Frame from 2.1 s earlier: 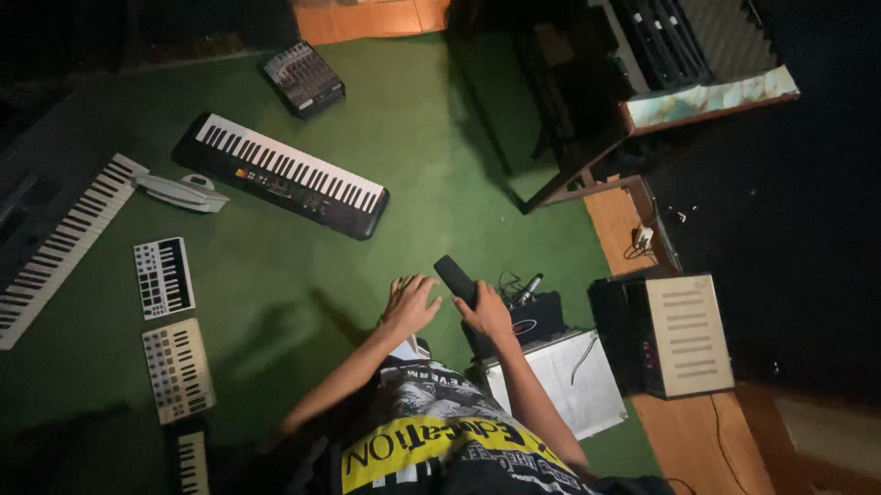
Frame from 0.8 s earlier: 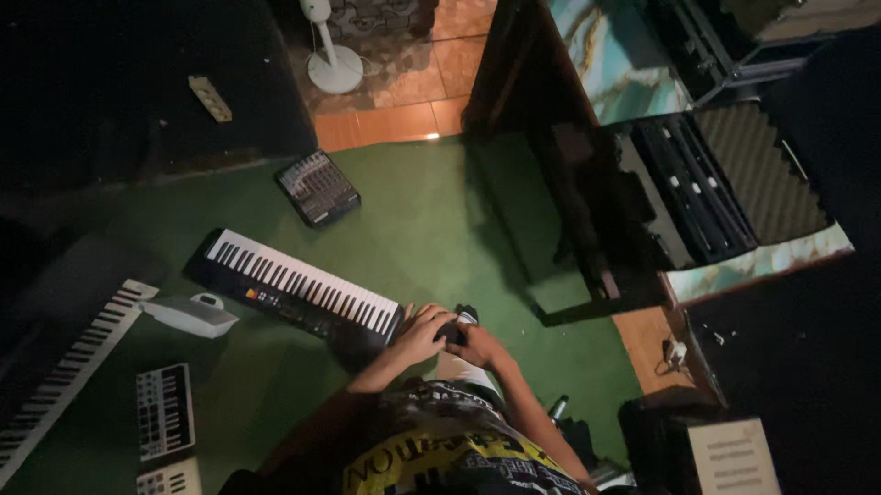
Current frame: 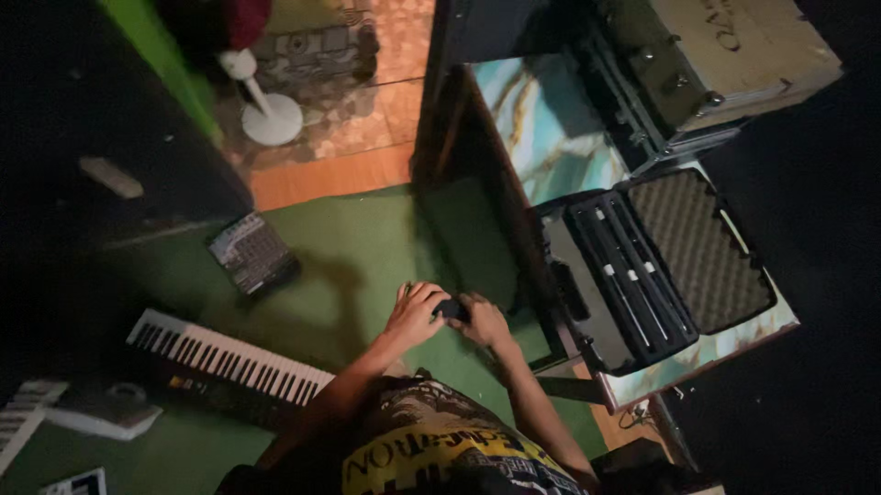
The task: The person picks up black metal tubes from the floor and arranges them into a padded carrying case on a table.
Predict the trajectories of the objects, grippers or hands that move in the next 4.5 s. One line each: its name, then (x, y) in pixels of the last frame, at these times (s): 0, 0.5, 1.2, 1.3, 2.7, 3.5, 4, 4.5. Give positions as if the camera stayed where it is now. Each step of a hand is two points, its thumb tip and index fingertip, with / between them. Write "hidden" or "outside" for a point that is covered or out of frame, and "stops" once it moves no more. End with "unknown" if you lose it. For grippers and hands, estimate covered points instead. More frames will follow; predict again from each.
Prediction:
black foam microphone windscreen tube: (452, 309) (513, 201) (551, 160) (556, 161) (576, 151) (578, 144) (585, 131) (583, 123)
left hand: (442, 318)/(445, 299) (500, 215)/(510, 199) (534, 173)/(549, 167) (537, 175)/(552, 169) (555, 164)/(568, 158) (561, 161)/(571, 156) (573, 148)/(580, 142) (573, 143)/(580, 138)
right hand: (448, 322)/(455, 296) (504, 224)/(517, 208) (537, 183)/(555, 176) (542, 183)/(559, 178) (561, 185)/(578, 172) (562, 167)/(576, 164) (574, 151)/(585, 152) (576, 143)/(588, 144)

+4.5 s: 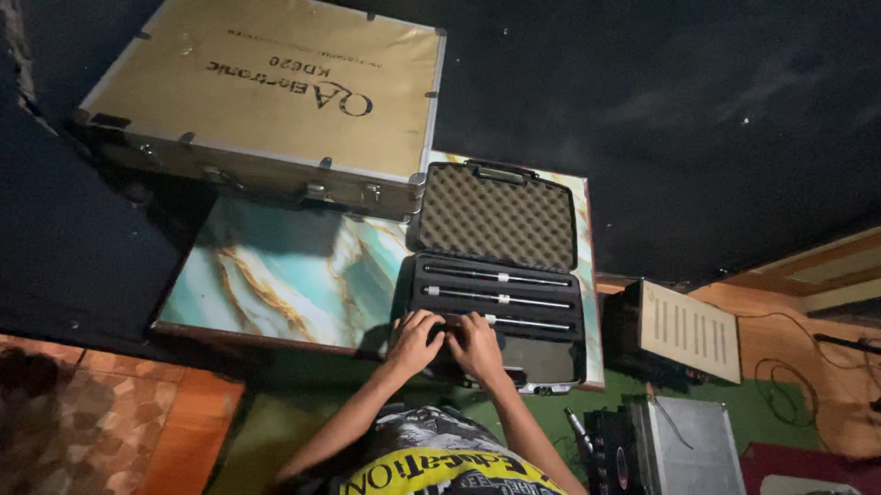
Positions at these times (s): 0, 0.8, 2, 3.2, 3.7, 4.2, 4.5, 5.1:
black foam microphone windscreen tube: (443, 334) (465, 350) (568, 421) hidden hidden hidden hidden hidden
left hand: (442, 334)/(441, 321) (466, 367)/(471, 354) outside outside outside outside outside outside
right hand: (448, 336)/(454, 322) (484, 380)/(496, 358) outside outside outside outside outside outside

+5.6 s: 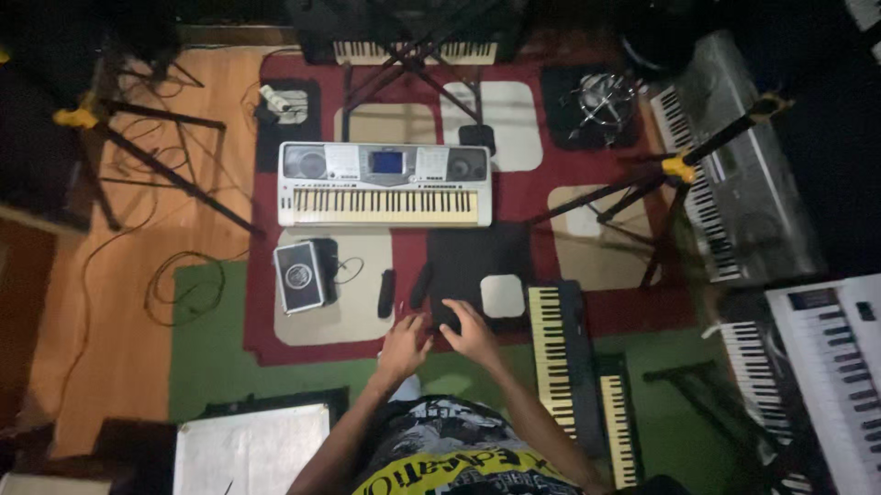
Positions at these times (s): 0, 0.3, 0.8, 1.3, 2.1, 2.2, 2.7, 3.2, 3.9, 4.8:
black foam microphone windscreen tube: (421, 285) (421, 285) (421, 285) (421, 285) (421, 275) (418, 273) (420, 272) (441, 297) (425, 262) (449, 341)
left hand: (431, 338)/(423, 313) (429, 319)/(429, 293) (431, 287)/(426, 267) (438, 316)/(426, 301) (427, 294)/(416, 283) (425, 291)/(415, 280) (420, 290)/(409, 280) (437, 322)/(425, 306) (432, 285)/(423, 264) (456, 357)/(439, 338)
right hand: (444, 326)/(446, 299) (450, 309)/(456, 288) (452, 295)/(453, 280) (448, 303)/(446, 289) (422, 291)/(418, 282) (419, 286)/(415, 278) (416, 286)/(413, 275) (432, 312)/(436, 305) (445, 272)/(440, 251) (465, 340)/(440, 332)

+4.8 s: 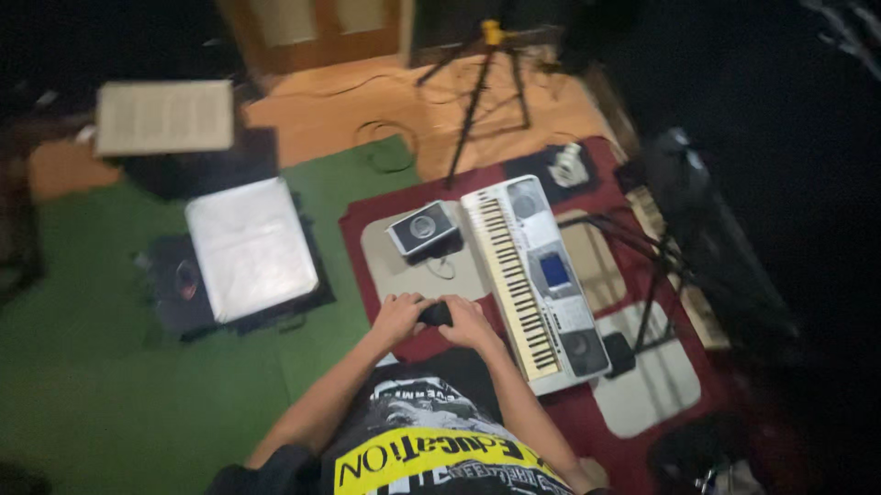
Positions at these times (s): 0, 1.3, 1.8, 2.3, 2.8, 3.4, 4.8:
black foam microphone windscreen tube: (435, 313) (205, 443) (109, 444) (49, 437) outside outside outside
left hand: (420, 329)/(434, 301) (210, 464)/(186, 450) (113, 461)/(98, 454) (48, 452)/(15, 453) outside outside outside
right hand: (443, 327)/(442, 299) (213, 448)/(198, 436) (120, 446)/(117, 435) (74, 431)/(53, 431) outside outside outside

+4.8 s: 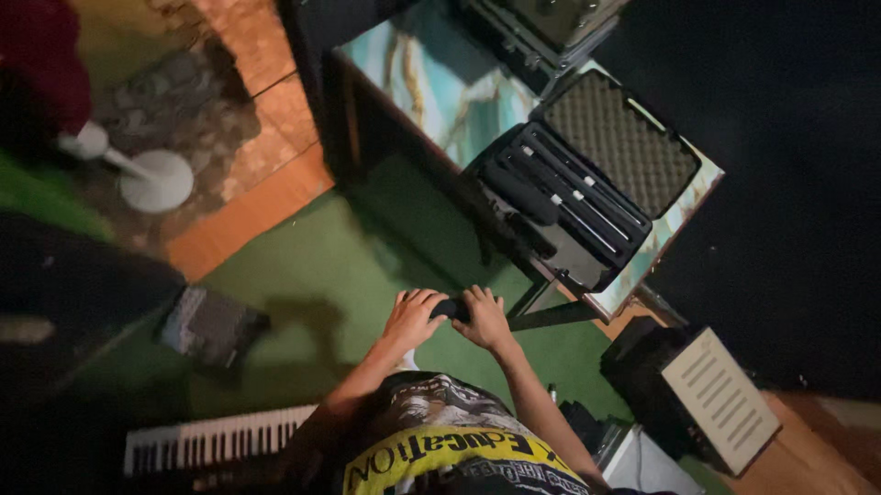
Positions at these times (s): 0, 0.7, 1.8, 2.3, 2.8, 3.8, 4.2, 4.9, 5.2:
black foam microphone windscreen tube: (450, 308) (497, 240) (566, 210) (562, 201) (557, 197) (567, 205) (569, 206) (571, 211) (570, 218)
left hand: (443, 318)/(444, 296) (493, 246)/(500, 225) (566, 200)/(578, 188) (561, 186)/(568, 181) (554, 173)/(562, 173) (543, 170)/(558, 171) (548, 180)/(558, 172) (540, 185)/(552, 172) (543, 185)/(554, 172)
right hand: (455, 325)/(463, 297) (497, 256)/(516, 243) (568, 220)/(575, 203) (568, 213)/(568, 194) (548, 199)/(563, 187) (552, 208)/(558, 192) (551, 204)/(552, 186) (554, 203)/(561, 190) (552, 205)/(572, 206)

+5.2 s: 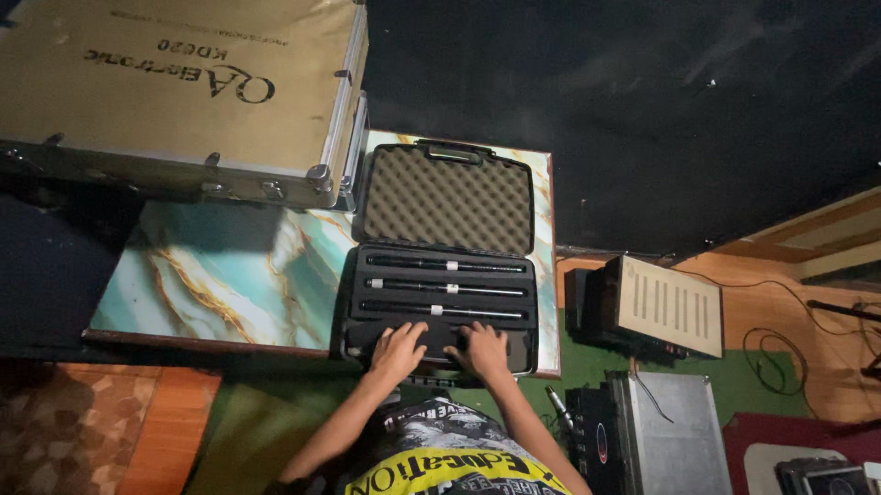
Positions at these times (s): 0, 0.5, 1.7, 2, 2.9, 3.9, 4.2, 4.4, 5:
black foam microphone windscreen tube: (374, 337) (374, 337) (398, 337) (394, 336) (398, 340) (400, 340) (401, 340) (400, 344) (392, 347)
left hand: (424, 347)/(424, 328) (427, 351)/(410, 319) (423, 361)/(398, 319) (417, 356)/(407, 324) (421, 367)/(421, 333) (386, 344)/(398, 333) (383, 346)/(397, 334) (395, 360)/(399, 334) (412, 363)/(411, 340)
right hand: (447, 352)/(464, 330) (452, 357)/(466, 319) (433, 354)/(428, 326) (427, 358)/(428, 324) (426, 356)/(433, 323) (441, 366)/(434, 348) (444, 366)/(433, 347) (433, 374)/(427, 350) (437, 365)/(436, 337)

